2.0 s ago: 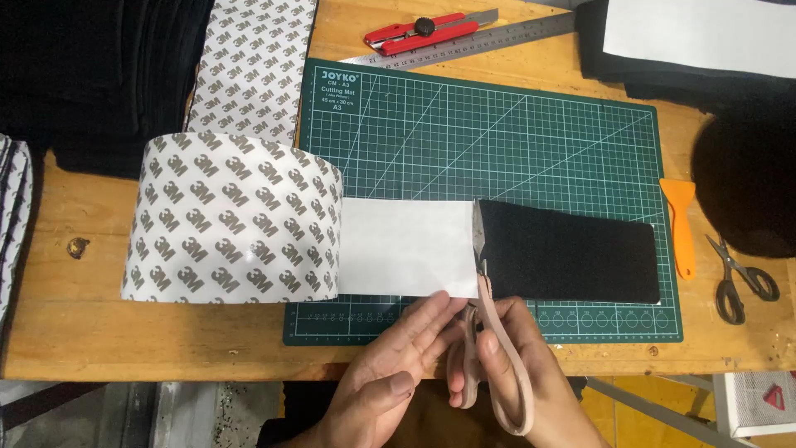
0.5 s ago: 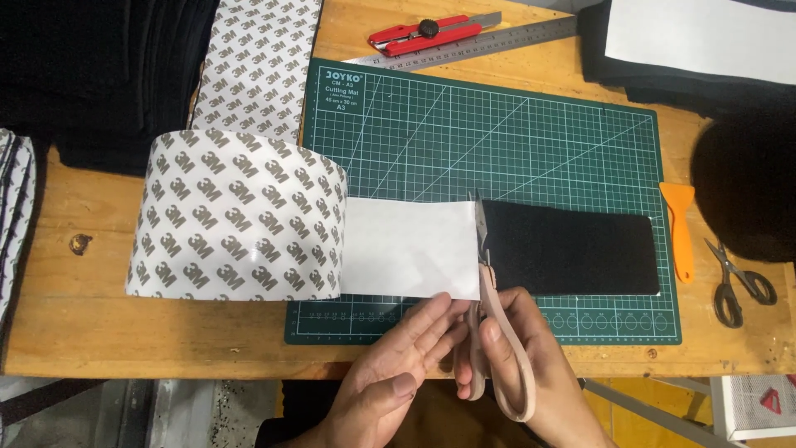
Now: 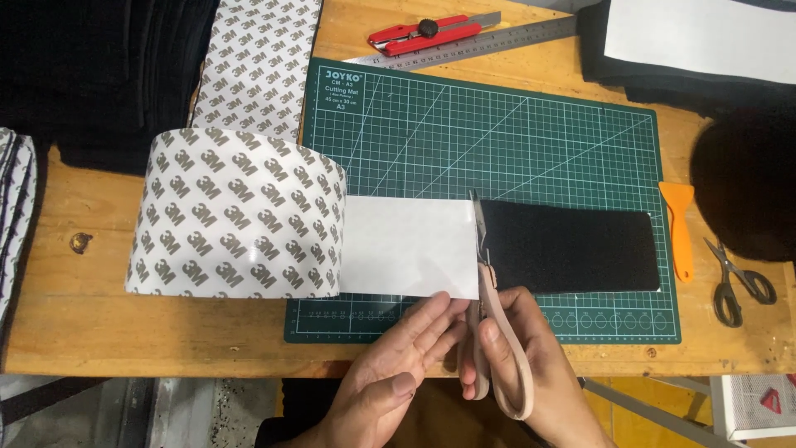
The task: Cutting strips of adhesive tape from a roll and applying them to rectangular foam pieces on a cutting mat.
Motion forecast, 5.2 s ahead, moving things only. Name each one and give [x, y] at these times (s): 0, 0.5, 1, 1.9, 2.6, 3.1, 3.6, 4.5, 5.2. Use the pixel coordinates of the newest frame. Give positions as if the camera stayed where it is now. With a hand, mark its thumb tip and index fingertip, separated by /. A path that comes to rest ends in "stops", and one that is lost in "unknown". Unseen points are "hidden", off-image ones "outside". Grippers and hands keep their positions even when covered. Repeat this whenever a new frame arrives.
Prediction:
beige-handled scissors: [488, 289] [501, 281] [537, 282] [659, 171] [642, 131] [653, 127] stops
roll of 3M adhesive tape: [239, 214] [239, 214] [239, 214] [239, 214] [246, 213] [241, 208] [250, 188] [292, 184] [292, 184]
left hand: [410, 376]/[443, 297] [417, 379]/[446, 297] [512, 436]/[476, 306] [463, 403]/[441, 437] [305, 344]/[237, 321] [313, 283]/[260, 257] [347, 269]/[287, 237] [307, 356]/[227, 334] [574, 256]/[497, 150]
right hand: [481, 326]/[473, 323] [506, 321]/[481, 313] [598, 299]/[500, 308] [660, 218]/[668, 160] [670, 161]/[674, 120] [644, 199]/[637, 181] [579, 249]/[574, 194] [562, 246]/[558, 194] [620, 248]/[626, 179]

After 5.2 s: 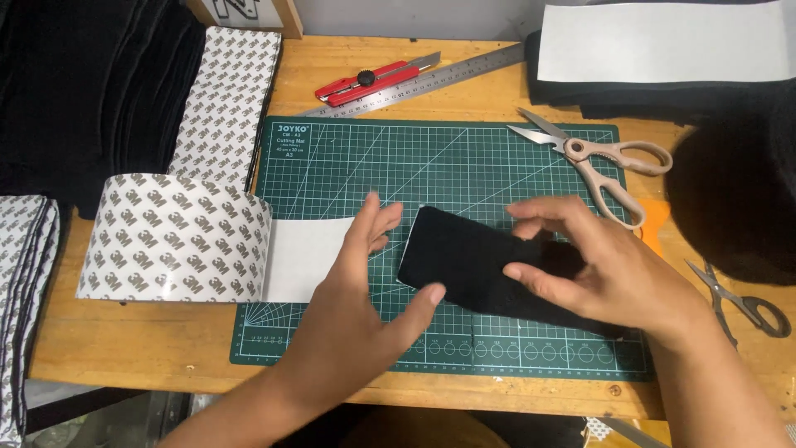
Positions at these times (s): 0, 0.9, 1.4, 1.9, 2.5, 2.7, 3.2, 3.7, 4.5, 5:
black foam rectangle with tape backing: [510, 270] [483, 260] [505, 251] [485, 261] [464, 273] [456, 303] [456, 317] [467, 286] [490, 202] [489, 196]
left hand: [435, 293]/[372, 195] [385, 329]/[406, 316] [444, 408]/[432, 336] [447, 227]/[452, 218] [440, 235]/[437, 232] [457, 214]/[455, 212] [460, 225]/[463, 222] [463, 351]/[455, 346] [486, 249]/[483, 254] [503, 242]/[491, 253]
right hand: [519, 282]/[516, 213] [568, 236]/[575, 225] [565, 226]/[571, 223] [532, 247]/[544, 245] [522, 231]/[521, 211] [511, 265]/[509, 242] [600, 172]/[611, 154] [646, 280]/[531, 254] [553, 202]/[534, 176] [656, 152]/[656, 136]

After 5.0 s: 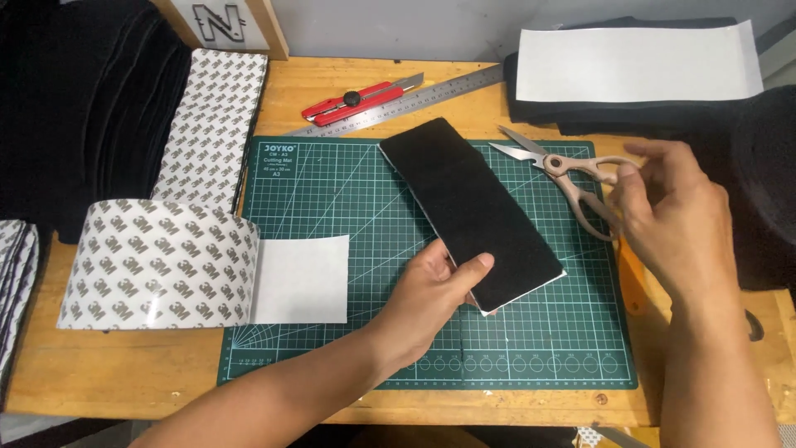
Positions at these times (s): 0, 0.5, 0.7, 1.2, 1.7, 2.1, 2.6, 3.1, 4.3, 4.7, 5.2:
beige-handled scissors: [565, 169] [566, 168] [567, 176] [587, 176] [582, 274] [564, 295] [554, 288] [554, 282] [551, 279] [549, 282] [586, 276]
black foam rectangle with tape backing: [473, 214] [457, 207] [454, 209] [443, 208] stops
left hand: [488, 258]/[476, 269] [482, 255]/[483, 226] [484, 258]/[467, 253] [480, 252]/[482, 235] [475, 248]/[486, 245] [477, 250]/[477, 239] [476, 252]/[474, 235] [478, 252]/[474, 238] [479, 255]/[474, 237] [481, 256]/[479, 234] [480, 251]/[479, 233]
right hand: [628, 169]/[628, 153] [561, 216]/[580, 162] [572, 214]/[581, 170] [600, 205]/[601, 178] [595, 345]/[560, 282] [586, 359]/[522, 312] [568, 357]/[524, 300] [562, 352]/[522, 297] [557, 342]/[526, 320] [544, 334]/[522, 303] [598, 322]/[551, 287]

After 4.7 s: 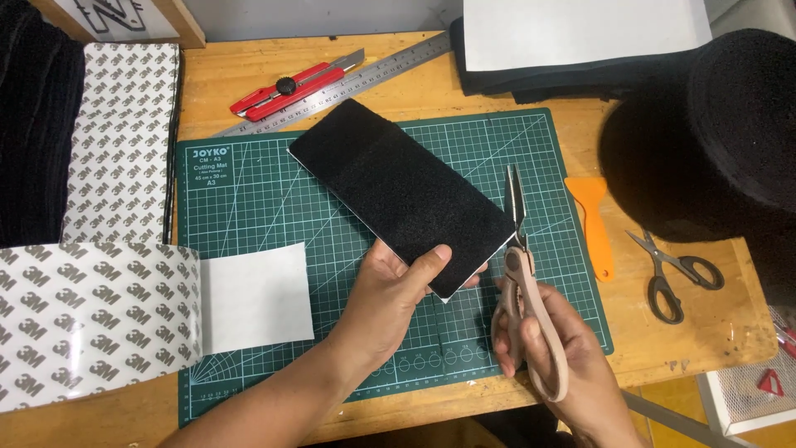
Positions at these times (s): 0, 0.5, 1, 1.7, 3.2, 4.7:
beige-handled scissors: [521, 276] [563, 274] [593, 245] [731, 240] [567, 301] [566, 300]
black foam rectangle with tape backing: [403, 197] [401, 196] [435, 214] [541, 330] [438, 333] [440, 333]
left hand: [448, 249]/[444, 224] [446, 244]/[444, 223] [473, 275]/[469, 295] [503, 328]/[490, 235] [459, 255]/[426, 272] [459, 255]/[427, 272]
right hand: [521, 322]/[496, 289] [574, 309]/[523, 272] [521, 283]/[561, 240] [668, 326]/[689, 281] [575, 370]/[544, 312] [571, 366]/[544, 315]

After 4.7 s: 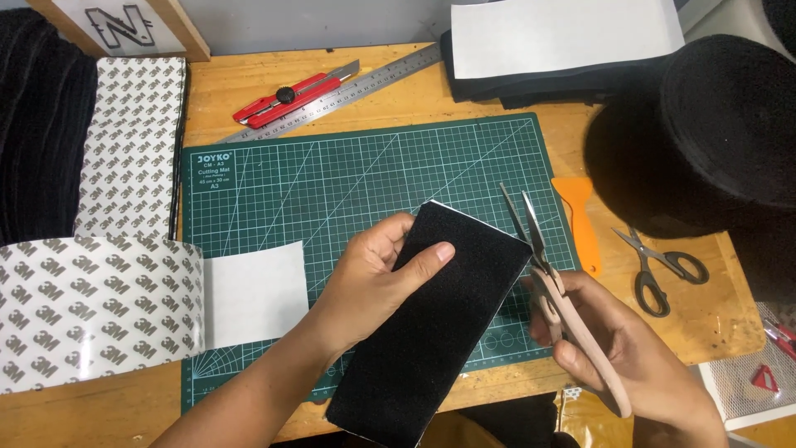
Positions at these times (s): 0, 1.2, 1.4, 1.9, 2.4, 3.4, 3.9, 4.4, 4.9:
beige-handled scissors: [551, 290] [573, 264] [591, 268] [579, 263] [553, 311] [571, 321] [559, 334] [555, 333] [548, 328]
black foam rectangle with tape backing: [432, 322] [428, 316] [428, 289] [447, 240] [453, 297] [409, 343] [406, 344] stops
left hand: [448, 248]/[418, 265] [441, 241]/[444, 233] [410, 212]/[414, 195] [387, 203]/[376, 176] [516, 341]/[525, 285] [487, 307]/[489, 294] stops
right hand: [556, 351]/[532, 306] [569, 322]/[543, 278] [581, 320]/[547, 280] [543, 316]/[560, 267] [538, 352]/[534, 295] [577, 381]/[543, 310] [573, 399]/[533, 333] [565, 395]/[531, 332] [555, 382]/[531, 333]

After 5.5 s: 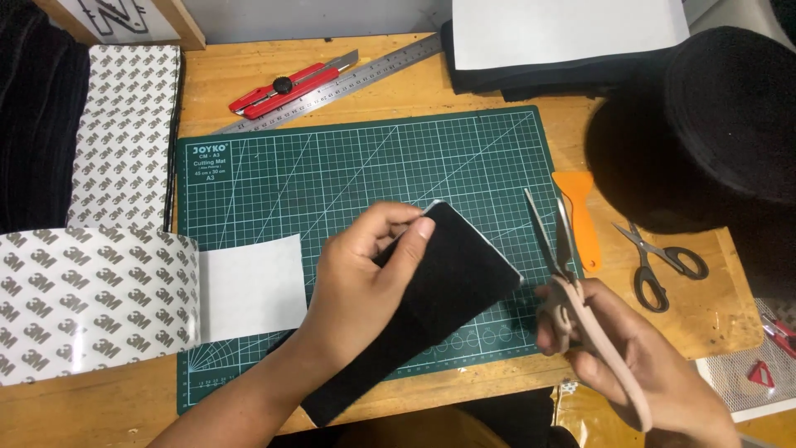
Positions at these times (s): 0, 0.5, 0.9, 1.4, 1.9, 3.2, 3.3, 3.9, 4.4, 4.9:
beige-handled scissors: [571, 301] [536, 296] [531, 294] [531, 290] [532, 289] [506, 323] [508, 322] [525, 307] [513, 252] [454, 205]
black foam rectangle with tape backing: [404, 307] [418, 310] [416, 311] [417, 312] [417, 310] [401, 373] [401, 374] [401, 369] [396, 352] [396, 352]
left hand: [426, 229]/[429, 228] [411, 216]/[412, 211] [409, 217]/[411, 212] [410, 218]/[413, 214] [410, 218]/[412, 215] [458, 290]/[450, 288] [457, 289]/[449, 287] [452, 274]/[461, 269] [395, 201]/[436, 219] [417, 212]/[421, 207]
right hand: [575, 363]/[543, 309] [537, 355]/[509, 300] [528, 352]/[504, 295] [523, 348]/[507, 298] [524, 346]/[508, 296] [522, 391]/[485, 334] [516, 392]/[487, 315] [538, 370]/[500, 318] [491, 305]/[528, 224] [486, 218]/[470, 166]

